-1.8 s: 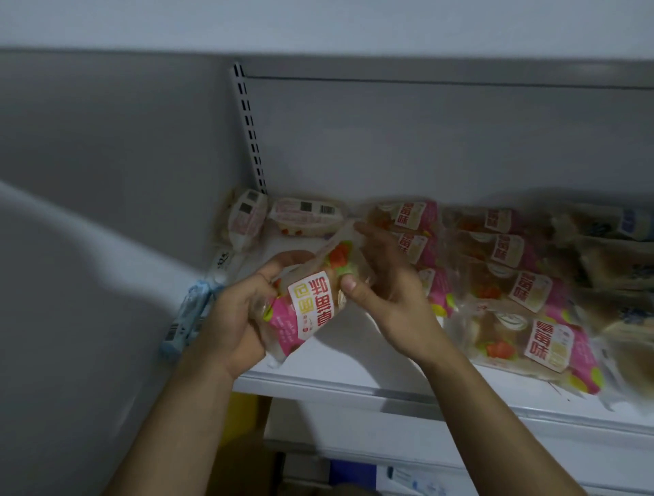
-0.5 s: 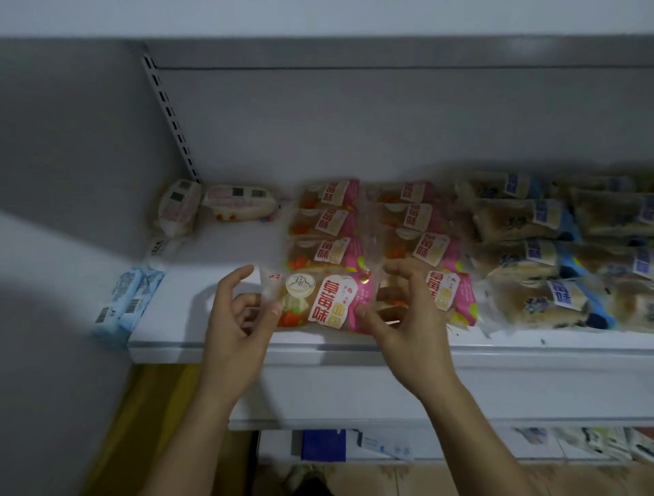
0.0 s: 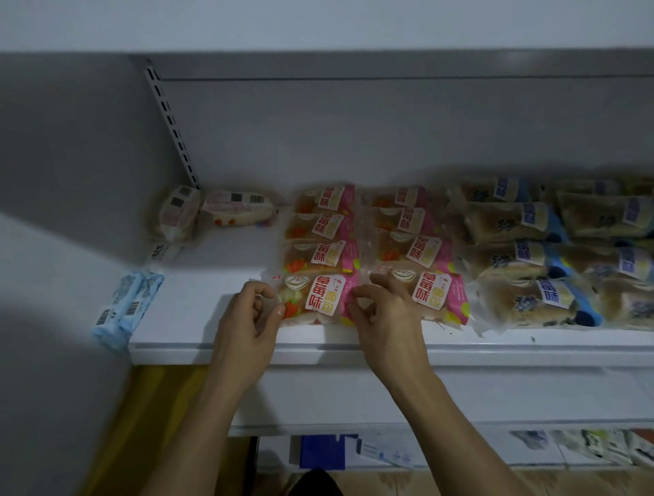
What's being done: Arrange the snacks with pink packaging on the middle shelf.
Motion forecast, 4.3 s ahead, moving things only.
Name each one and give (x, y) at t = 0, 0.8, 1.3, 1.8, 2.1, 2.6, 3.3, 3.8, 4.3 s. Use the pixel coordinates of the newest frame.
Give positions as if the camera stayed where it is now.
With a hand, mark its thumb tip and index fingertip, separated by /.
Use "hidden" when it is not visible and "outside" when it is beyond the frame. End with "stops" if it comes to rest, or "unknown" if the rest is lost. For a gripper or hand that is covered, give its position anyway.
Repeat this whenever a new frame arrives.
pink strawberry bread packet: (240, 208) (240, 208) (243, 207) (304, 198) (345, 200) (402, 208) (398, 197) (406, 191) (406, 191)
pink strawberry bread packet: (178, 213) (178, 213) (178, 213) (178, 213) (178, 213) (178, 213) (178, 213) (181, 204) (271, 209)
left hand: (280, 306)/(274, 300) (320, 312)/(305, 283) (255, 217)/(248, 202) (285, 203)/(297, 169) (314, 194)/(318, 169) (375, 193)/(358, 199) (347, 194)/(340, 183) (190, 232)/(180, 201) (238, 197)/(249, 196)
right hand: (350, 303)/(351, 292) (417, 311)/(410, 284) (328, 255)/(327, 228) (303, 206)/(314, 158) (373, 192)/(384, 179) (439, 202)/(444, 206) (423, 199)/(414, 182) (275, 238)/(264, 214) (306, 199)/(312, 172)

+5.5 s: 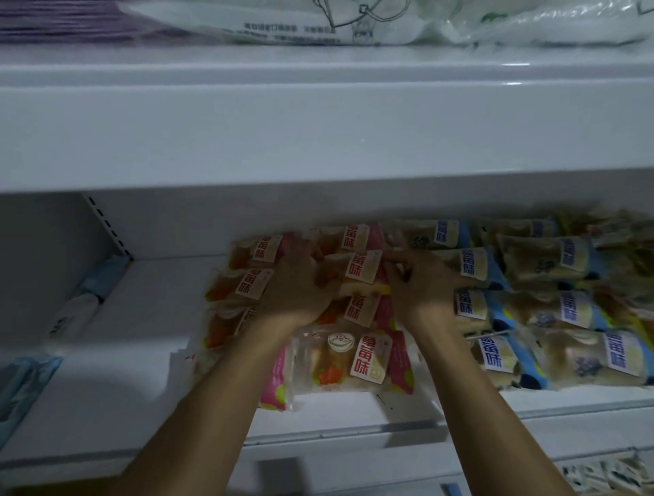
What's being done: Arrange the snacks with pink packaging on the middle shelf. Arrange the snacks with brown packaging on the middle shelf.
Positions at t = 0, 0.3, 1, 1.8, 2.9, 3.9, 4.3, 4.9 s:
left hand: (336, 279)/(321, 260) (347, 285)/(323, 258) (280, 287)/(273, 258) (498, 294)/(463, 242) outside outside outside outside
right hand: (390, 261)/(382, 254) (382, 276)/(373, 251) (350, 301)/(341, 269) (614, 392)/outside outside outside outside outside

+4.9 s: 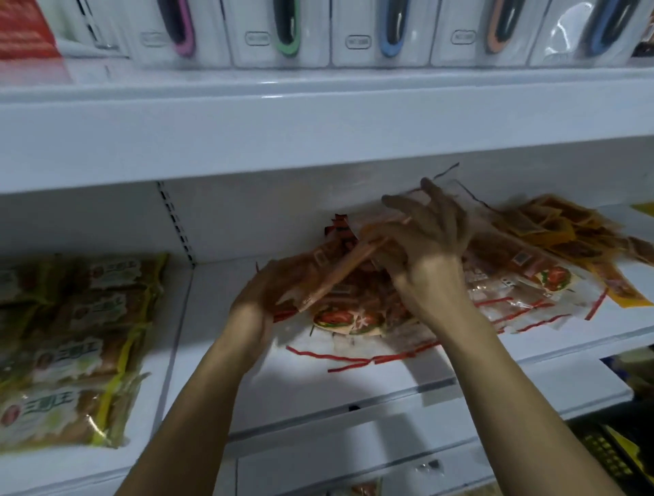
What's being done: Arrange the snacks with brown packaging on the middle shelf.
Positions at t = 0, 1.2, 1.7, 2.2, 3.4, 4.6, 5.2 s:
brown duck-flavor snack packet: (337, 271) (212, 314) (237, 316) (243, 312) hidden hidden hidden
brown duck-flavor snack packet: (308, 269) (308, 269) (308, 269) (316, 259) (251, 307) (254, 319) (238, 316)
left hand: (285, 261)/(307, 258) (206, 341)/(212, 317) (238, 333)/(235, 309) (235, 332)/(232, 308) (205, 317)/(201, 308) (211, 332)/(206, 307) (203, 330)/(207, 317)
right hand: (376, 249)/(372, 237) (226, 331)/(226, 317) (315, 308)/(307, 273) (340, 279)/(323, 258) (258, 305)/(268, 276) (256, 316)/(264, 296) (256, 324)/(249, 297)

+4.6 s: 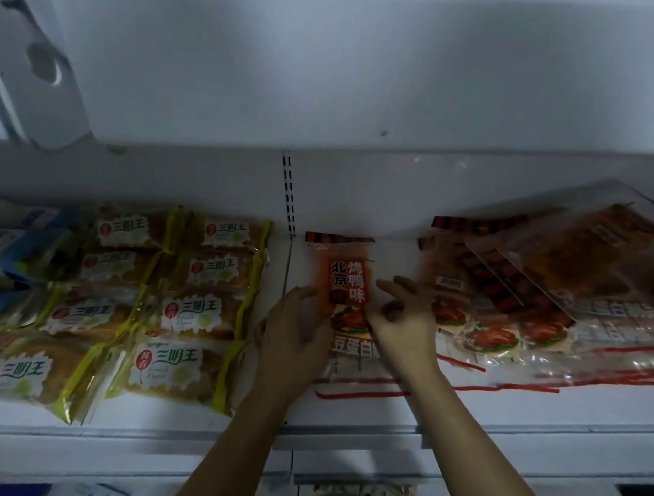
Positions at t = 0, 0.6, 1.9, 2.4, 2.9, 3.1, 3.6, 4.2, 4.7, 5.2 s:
brown duck-flavor snack packet: (347, 304) (343, 300) (415, 315) hidden hidden hidden hidden hidden hidden hidden
brown duck-flavor snack packet: (582, 251) (582, 251) (591, 262) (429, 315) (349, 298) (343, 294) stops
brown duck-flavor snack packet: hidden hidden hidden (533, 248) (533, 248) (533, 248) (533, 248) (551, 243) (603, 236) (517, 255)
brown duck-flavor snack packet: (450, 286) (450, 286) (450, 286) (450, 286) (450, 286) (450, 286) (450, 286) (450, 286) (465, 274) (416, 260)
left hand: (329, 316)/(327, 288) (315, 310)/(318, 297) (551, 301)/(489, 237) (401, 303)/(394, 283) (320, 275)/(332, 271) (314, 272)/(329, 269) (427, 291)/(431, 275) (544, 317)/(491, 297) (517, 295)/(481, 263) (471, 267)/(465, 240)
right hand: (363, 304)/(372, 284) (369, 314)/(363, 284) outside (461, 295)/(474, 240) (372, 281)/(366, 275) (367, 277)/(361, 275) (514, 292)/(502, 251) (588, 277)/(560, 254) outside (577, 208)/(563, 178)

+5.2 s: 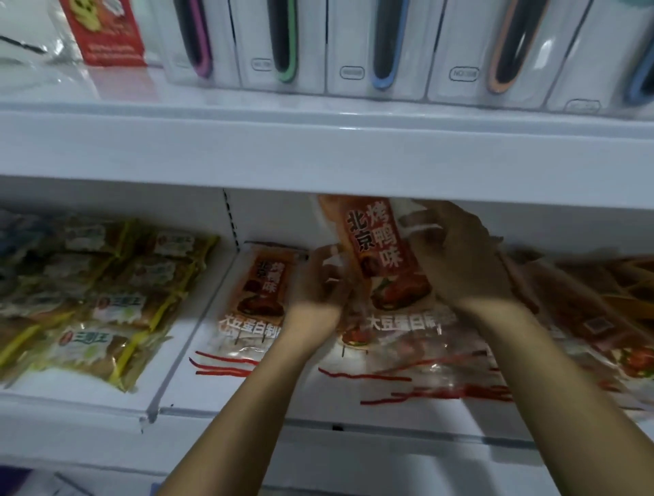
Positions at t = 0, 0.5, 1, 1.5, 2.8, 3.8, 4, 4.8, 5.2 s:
brown duck-flavor snack packet: (388, 271) (339, 303) (331, 309) (331, 309) hidden hidden hidden hidden hidden
brown duck-flavor snack packet: (335, 276) (359, 279) (384, 282) (387, 305) (331, 302) (329, 276) (329, 276) hidden hidden
brown duck-flavor snack packet: hidden (397, 284) (397, 284) (397, 284) (397, 284) (383, 299) (373, 301) (338, 303) (335, 304)
left hand: (345, 280)/(342, 256) (299, 300)/(302, 276) (285, 305)/(288, 285) (288, 300)/(295, 275) (289, 306)/(276, 272) (378, 268)/(381, 270) (353, 291)/(360, 278) (307, 300)/(297, 271) (358, 302)/(368, 286)
right hand: (414, 231)/(405, 205) (346, 298)/(355, 276) (351, 293)/(367, 281) (387, 308)/(410, 279) (344, 303)/(355, 288) (386, 298)/(381, 268) (383, 291)/(385, 271) (359, 298)/(365, 280) (418, 321)/(440, 294)

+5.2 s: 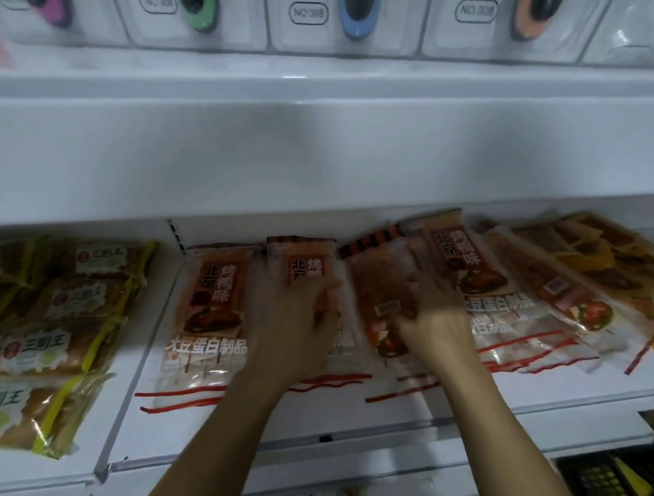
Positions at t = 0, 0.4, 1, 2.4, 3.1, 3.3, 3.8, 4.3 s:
brown duck-flavor snack packet: (386, 305) (396, 302) (308, 290) (319, 304) (319, 304) (319, 304) (338, 305) (314, 306)
brown duck-flavor snack packet: (472, 272) (472, 272) (472, 272) (475, 275) (538, 266) (540, 265) (520, 261) (501, 281)
brown duck-flavor snack packet: hidden hidden (390, 270) (409, 283) (458, 273) (457, 277) (445, 296) (416, 283)
left hand: (329, 301)/(339, 281) (398, 286)/(406, 278) (262, 277)/(263, 258) (465, 323)/(435, 279) (529, 285)/(489, 265) (495, 278)/(472, 263) (389, 316)/(362, 276) (316, 300)/(308, 241)
right hand: (393, 308)/(410, 276) (399, 308)/(406, 264) (316, 281)/(327, 263) (452, 294)/(495, 260) (528, 286)/(548, 258) (541, 275)/(564, 238) (527, 264)/(534, 251) (429, 283)/(439, 252)

